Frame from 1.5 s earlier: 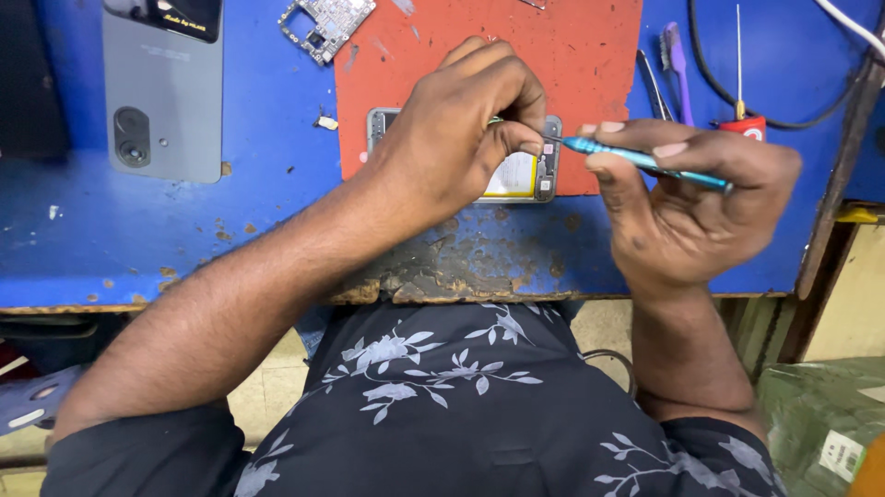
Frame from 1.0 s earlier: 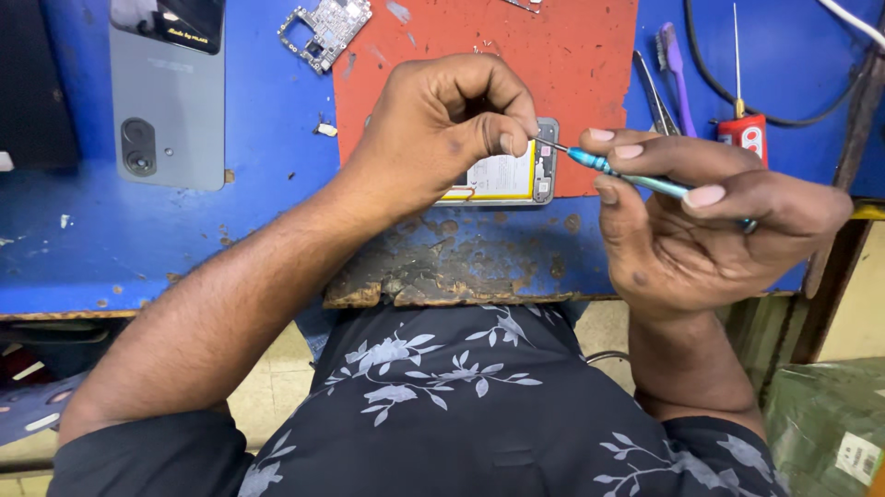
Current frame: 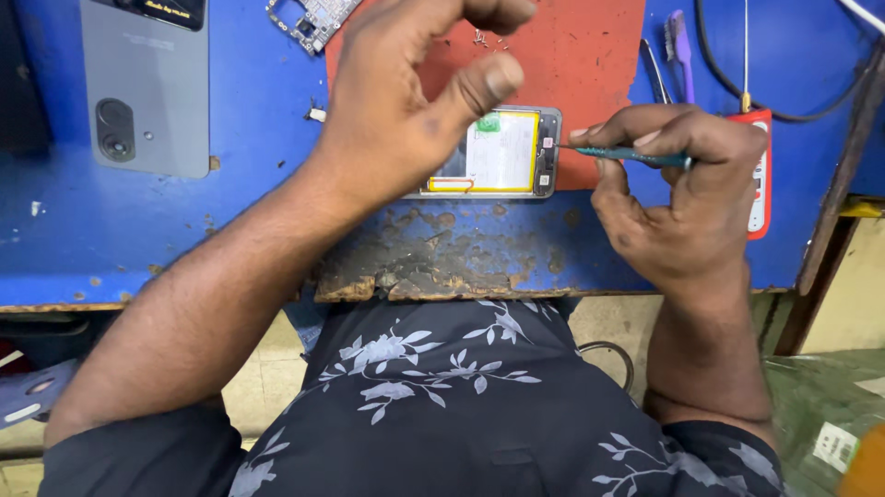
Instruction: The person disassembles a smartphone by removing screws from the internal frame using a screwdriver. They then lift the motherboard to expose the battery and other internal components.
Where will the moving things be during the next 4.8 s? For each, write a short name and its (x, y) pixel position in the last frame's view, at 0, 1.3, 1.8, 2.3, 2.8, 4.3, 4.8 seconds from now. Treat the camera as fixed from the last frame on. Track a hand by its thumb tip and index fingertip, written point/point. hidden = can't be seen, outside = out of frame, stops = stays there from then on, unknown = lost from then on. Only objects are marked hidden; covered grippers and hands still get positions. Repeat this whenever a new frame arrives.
teal precision screwdriver: (625, 153) (626, 149) (611, 150) (622, 144) (625, 144) (618, 36) (661, 183)
opened smartphone with exposed battery: (465, 152) (465, 152) (458, 152) (463, 145) (469, 142) (477, 144) (482, 128)
left hand: (508, 90)/(507, 26) (499, 80)/(502, 49) (513, 184)/(513, 143) (510, 197)/(510, 139) (515, 200)/(539, 115) (468, 197)/(459, 108) (477, 186)/(466, 88)
right hand: (605, 153)/(661, 134) (601, 150)/(661, 126) (576, 149)/(622, 125) (583, 138)/(630, 119) (594, 134)/(625, 123) (611, 52)/(691, 2) (630, 184)/(705, 182)

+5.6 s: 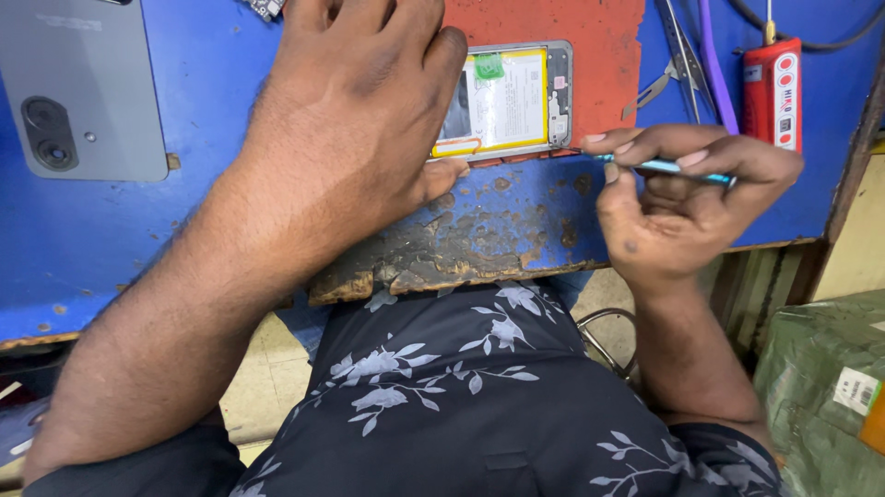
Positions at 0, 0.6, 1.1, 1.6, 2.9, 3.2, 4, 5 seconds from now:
teal precision screwdriver: (657, 166) (629, 170) (628, 172) (612, 159) (657, 3) outside (557, 67) (543, 73)
opened smartphone with exposed battery: (459, 105) (455, 116) (456, 118) (454, 119) (460, 124) (466, 123) (485, 121) (489, 120)
left hand: (454, 166)/(430, 55) (447, 176)/(420, 73) (446, 180)/(422, 72) (442, 187)/(421, 76) (376, 204)/(358, 75) (380, 199)/(366, 86) (402, 191)/(375, 78) (400, 184)/(378, 80)
right hand: (620, 154)/(696, 157) (572, 150)/(638, 126) (563, 167)/(613, 149) (570, 178)/(607, 154) (619, 25)/outside outside (527, 74)/(607, 54) (522, 84)/(587, 62)

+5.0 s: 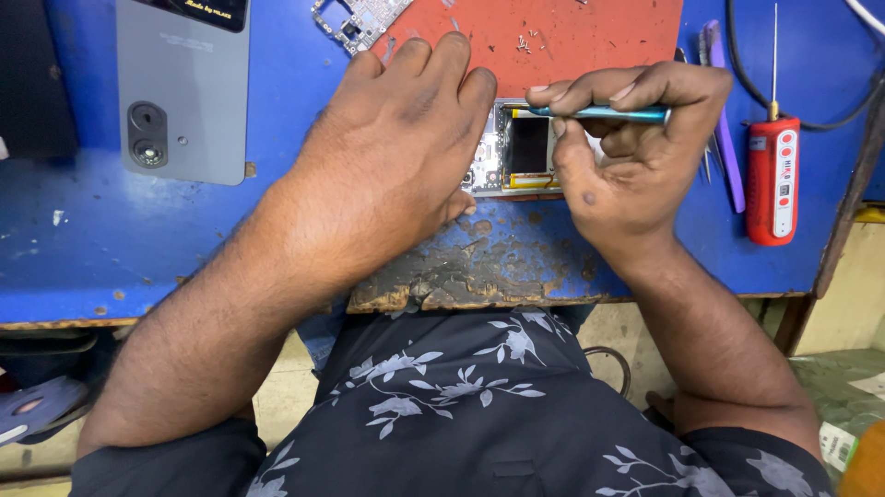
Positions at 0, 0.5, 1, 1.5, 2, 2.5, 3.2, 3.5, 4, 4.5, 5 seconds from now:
teal precision screwdriver: (592, 112) (554, 109) (554, 113) (553, 116) (564, 96) (556, 106) (640, 57) (647, 55) (607, 104) (596, 106) (601, 115)
left hand: (457, 195)/(460, 105) (456, 205)/(455, 105) (451, 215)/(454, 110) (448, 214)/(448, 114) (452, 207)/(449, 114) (448, 204)/(449, 108) (454, 214)/(445, 115) (454, 212)/(441, 116) (448, 202)/(436, 106) stops
right hand: (571, 120)/(632, 105) (533, 111)/(552, 86) (530, 126)/(548, 95) (524, 128)/(537, 86) (526, 116)/(562, 85) (523, 121)/(555, 76) (611, 66)/(680, 38) (616, 64)/(686, 34) (583, 109)/(643, 73) (576, 108)/(639, 71) (575, 118)/(645, 89)

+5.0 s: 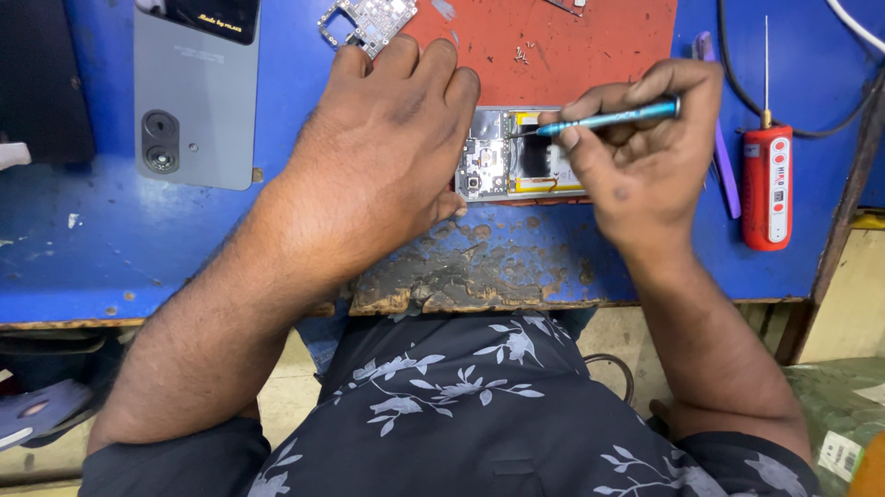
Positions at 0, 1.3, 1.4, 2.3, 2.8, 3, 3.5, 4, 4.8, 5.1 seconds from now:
teal precision screwdriver: (597, 120) (540, 142) (556, 130) (541, 132) (549, 133) (547, 129) (549, 127) (551, 132) (546, 134) (543, 133)
right hand: (572, 124)/(639, 95) (535, 152)/(533, 119) (528, 150)/(547, 111) (523, 147)/(549, 114) (524, 148)/(532, 118) (519, 137)/(557, 104) (529, 142)/(549, 111) (520, 138)/(555, 111) (520, 143)/(542, 123) (520, 147)/(546, 116)

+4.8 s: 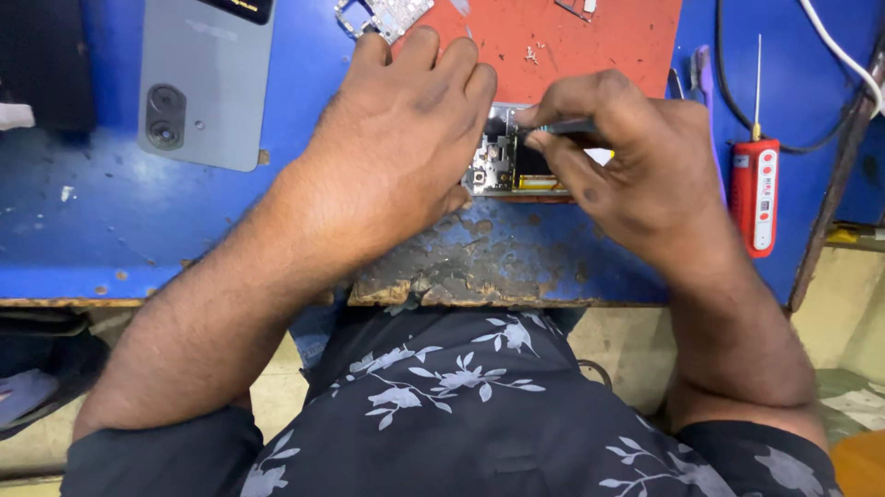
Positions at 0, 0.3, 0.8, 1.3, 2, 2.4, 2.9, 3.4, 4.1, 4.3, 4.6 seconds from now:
teal precision screwdriver: (559, 128) (555, 127) (554, 127) (557, 126) (697, 46) (632, 39) (668, 83) (662, 118) (583, 176) (577, 173) (566, 175)
left hand: (451, 188)/(455, 104) (454, 186)/(457, 96) (451, 185)/(457, 100) (451, 185)/(454, 96) (474, 162)/(513, 127) (462, 156)/(475, 138) (521, 127)/(528, 93) (531, 131)/(516, 113) (483, 73)/(500, 43) (468, 64)/(490, 28) (463, 73)/(490, 28)
right hand: (531, 137)/(557, 117) (531, 140)/(561, 109) (534, 139)/(558, 107) (523, 133)/(552, 100) (659, 58)/outside (599, 54)/outside (634, 89)/(731, 44) (616, 128)/(712, 107) (554, 170)/(602, 151) (548, 170)/(597, 151) (536, 169)/(583, 144)

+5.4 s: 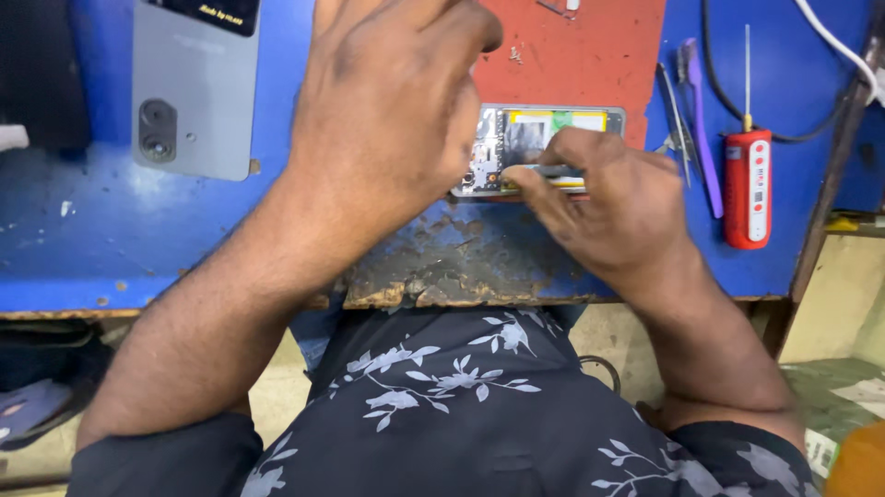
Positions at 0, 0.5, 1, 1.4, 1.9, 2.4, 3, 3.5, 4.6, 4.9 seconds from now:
teal precision screwdriver: (545, 171) (539, 170) (538, 181) (532, 173) (621, 15) (658, 85) (635, 113) (590, 87) (515, 100) (507, 111)
left hand: (447, 81)/(474, 55) (443, 81)/(468, 61) (444, 80)/(466, 58) (445, 81)/(470, 52) (450, 68)/(466, 44) (507, 111)/(503, 67) (498, 106)/(492, 96) (467, 115)/(468, 52) (409, 63)/(409, 21) (423, 61)/(416, 17)
right hand: (515, 174)/(547, 153) (512, 185)/(543, 161) (522, 185)/(539, 166) (515, 180)/(550, 158) (593, 28)/outside (621, 95)/(711, 73) (601, 112)/(679, 112) (560, 95)/(633, 67) (495, 117)/(521, 83) (490, 109)/(502, 82)

